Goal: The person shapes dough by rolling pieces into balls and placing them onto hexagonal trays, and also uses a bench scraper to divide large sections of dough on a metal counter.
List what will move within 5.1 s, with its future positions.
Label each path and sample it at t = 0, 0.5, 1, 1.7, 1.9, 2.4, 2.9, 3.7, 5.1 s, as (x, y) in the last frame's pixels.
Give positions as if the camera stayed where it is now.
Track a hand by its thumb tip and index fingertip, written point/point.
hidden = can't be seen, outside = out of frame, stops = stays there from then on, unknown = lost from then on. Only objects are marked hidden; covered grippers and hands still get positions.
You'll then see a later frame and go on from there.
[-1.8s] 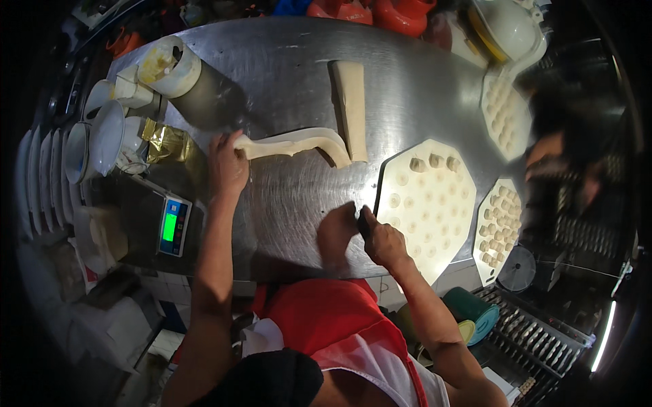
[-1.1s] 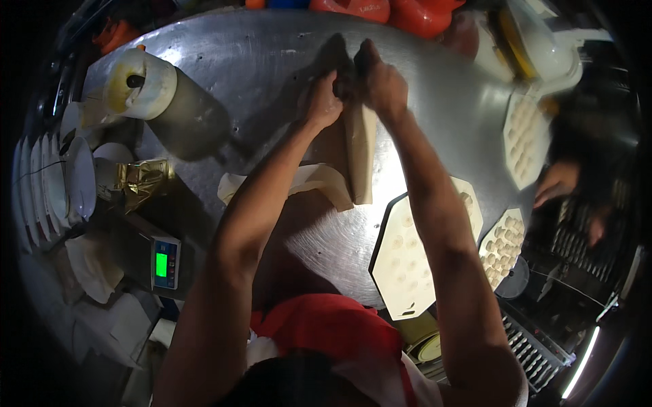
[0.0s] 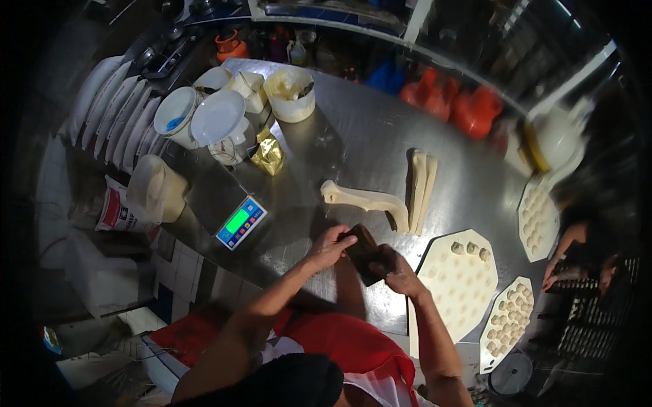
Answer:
dark bench scraper: (364, 253) (370, 114) (285, 146) (226, 123) stops
knobbly dough strip: (369, 199) (369, 199) (369, 199) (369, 199) (368, 206) (342, 182) (326, 182) stops
curved dough strip: (418, 190) (418, 190) (418, 190) (418, 190) (418, 190) (418, 190) (415, 195) (353, 250) (351, 175)
smooth dough strip: (429, 193) (429, 193) (429, 193) (429, 193) (429, 193) (429, 193) (429, 193) (429, 193) (314, 284)
left hand: (357, 237)/(354, 239) (319, 237)/(318, 241) (320, 244)/(317, 240) (325, 224)/(329, 210) (360, 217)/(364, 192) (356, 158)/(349, 154) (365, 187)/(366, 191) (353, 254)/(354, 246) (346, 323)/(353, 311)
right hand: (373, 267)/(373, 259) (373, 138)/(373, 151) (303, 153)/(306, 158) (309, 165)/(313, 153) (384, 221)/(394, 196) (375, 193)/(382, 185) (397, 170)/(401, 153) (362, 263)/(368, 255) (339, 283)/(348, 251)

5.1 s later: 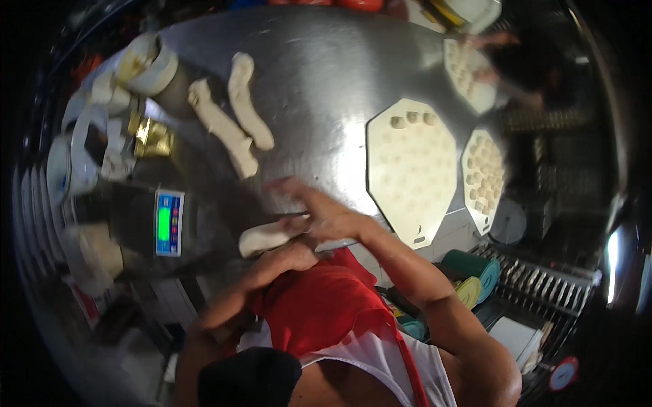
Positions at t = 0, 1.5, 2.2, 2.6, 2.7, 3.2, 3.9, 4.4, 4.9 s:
smooth dough strip: (270, 237) (290, 229) (299, 234) (302, 227) (302, 213) (312, 227) (315, 210) (322, 205) (312, 212)
left hand: (326, 256)/(325, 239) (299, 218)/(286, 199) (305, 234)/(301, 219) (302, 218)/(294, 197) (301, 199)/(293, 177) (312, 230)/(312, 208) (313, 199)/(303, 205) (319, 197)/(314, 194) (323, 212)/(325, 207)
right hand: (290, 224)/(278, 185) (303, 219)/(305, 193) (325, 230)/(319, 214) (310, 220)/(314, 192) (309, 201)/(314, 173) (323, 228)/(331, 205) (433, 135)/(440, 131) (418, 125)/(418, 118) (331, 209)/(333, 195)

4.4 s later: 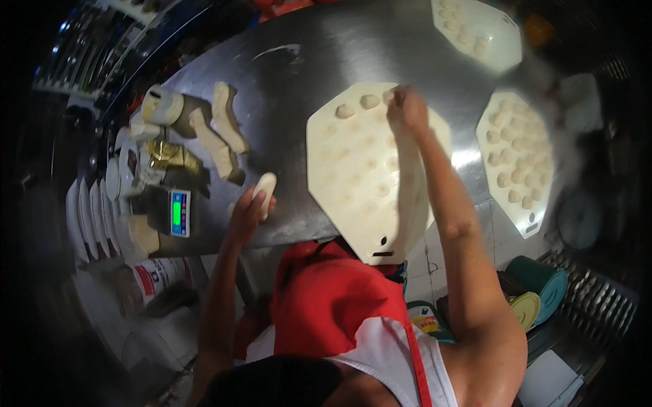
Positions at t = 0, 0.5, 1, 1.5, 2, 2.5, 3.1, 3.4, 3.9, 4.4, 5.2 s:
smooth dough strip: (260, 198) (240, 204) (247, 210) (273, 190) (277, 181) (266, 200) (277, 192) (277, 189) (291, 181) (305, 174) (311, 171)
small dough ball: hidden hidden (285, 171) (323, 134) stops
small dough ball: hidden hidden hidden hidden hidden (272, 186) (349, 126) stops
small dough ball: hidden hidden hidden hidden hidden hidden hidden hidden (289, 163) (375, 113) (375, 116)
left hand: (262, 191)/(269, 190) (252, 203)/(261, 200) (290, 195)/(289, 193) (284, 181)/(282, 166) (284, 188)/(287, 184) (303, 173)/(307, 167) (287, 174)/(293, 167) (284, 185)/(286, 190) (303, 181)/(301, 184) (305, 170)/(307, 151) (312, 174)/(313, 174)
right hand: (393, 100)/(393, 93) (241, 199)/(246, 187) (270, 170)/(283, 174) (323, 137)/(329, 129) (279, 168)/(285, 167) (269, 175)/(277, 173) (287, 171)/(291, 159) (278, 169)/(286, 168) (282, 160)/(295, 165) (375, 121)/(383, 114) (314, 156)/(322, 158)

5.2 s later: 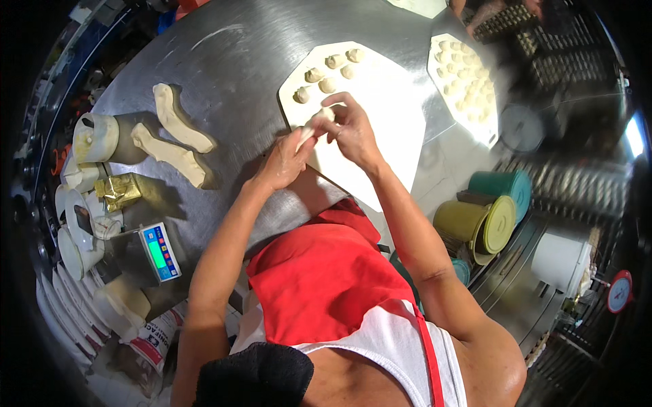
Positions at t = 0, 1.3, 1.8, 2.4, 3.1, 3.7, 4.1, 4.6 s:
smooth dough strip: (307, 135) (325, 130) (320, 133) (315, 137) (314, 156) (318, 149) (328, 139) (330, 136)
small dough ball: (326, 114) (372, 60) stops
small dough ball: hidden hidden (325, 138) (365, 83) (372, 75) stops
small dough ball: hidden hidden hidden hidden (332, 141) (369, 94) (363, 90) (363, 90)
left hand: (308, 139)/(304, 140) (332, 130)/(325, 121) (339, 129)/(334, 125) (324, 129)/(310, 109) (328, 155)/(323, 159) (323, 144)/(313, 132) (334, 134)/(327, 117) (351, 149)/(339, 154)
right hand: (313, 116)/(319, 118) (335, 116)/(334, 111) (319, 132)/(321, 128) (373, 65)/(373, 58) (322, 135)/(333, 136) (365, 95)/(366, 88) (333, 130)/(333, 123) (348, 122)/(354, 127)

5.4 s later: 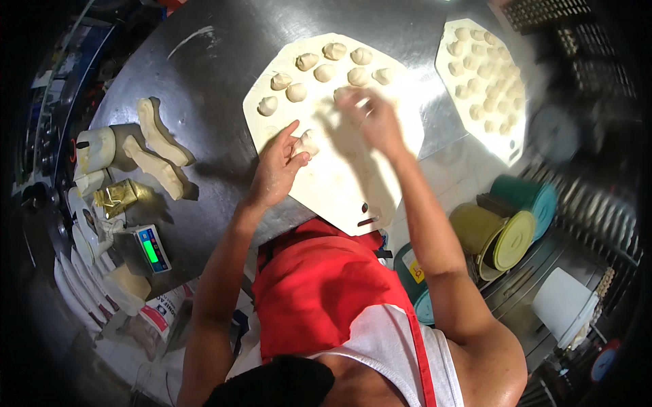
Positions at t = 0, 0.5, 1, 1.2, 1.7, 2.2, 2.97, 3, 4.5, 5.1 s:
curved dough strip: (157, 136) (157, 136) (157, 136) (157, 136) (157, 136) (147, 157) (207, 196) (207, 196) (209, 224) (208, 241)
smooth dough strip: (305, 146) (307, 171) (280, 184) (242, 214) hidden hidden hidden hidden hidden hidden
small dough ball: hidden (315, 164) (387, 87) (381, 102) stops
left hand: (305, 154)/(299, 125) (311, 179)/(305, 179) (283, 188)/(281, 184) (241, 215)/(230, 206) (197, 199)/(197, 189) (178, 212)/(163, 202) (229, 220)/(223, 210) (231, 226)/(222, 214) (243, 222)/(228, 201) (261, 218)/(261, 217)
right hand: (341, 105)/(347, 99) (290, 164)/(311, 153) (380, 97)/(382, 89) (363, 100)/(367, 87) (173, 143)/(177, 130) (148, 157)/(138, 139) (267, 199)/(250, 171) (268, 199)/(249, 172) (258, 199)/(250, 186) (240, 204)/(258, 196)

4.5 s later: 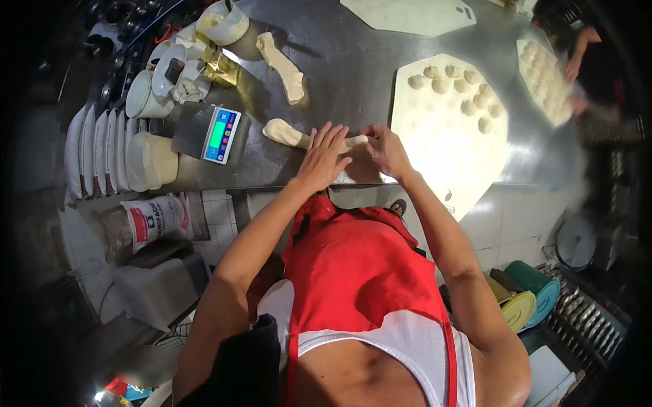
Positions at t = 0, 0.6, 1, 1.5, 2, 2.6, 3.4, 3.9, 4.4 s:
curved dough strip: (311, 141) (320, 144) (342, 152) (330, 137) (339, 135) (339, 131) (364, 145) (381, 119) (372, 127)
small dough ball: hidden (401, 132) (414, 110) (408, 99) stops
small dough ball: hidden hidden hidden hidden (377, 128) (429, 104) stops
left hand: (343, 157)/(343, 132) (386, 149)/(379, 153) (375, 123)/(374, 111) (375, 133)/(374, 124) (388, 124)/(389, 121) (373, 130)/(373, 122) (383, 126)/(386, 111) (380, 132)/(386, 129) (397, 130)/(390, 123)
right hand: (369, 145)/(368, 132) (387, 124)/(394, 132) (405, 108)/(405, 104) (385, 115)/(387, 113) (379, 120)/(384, 119) (384, 112)/(389, 112) (446, 107)/(452, 106) (389, 109)/(401, 115) (385, 119)/(389, 117)

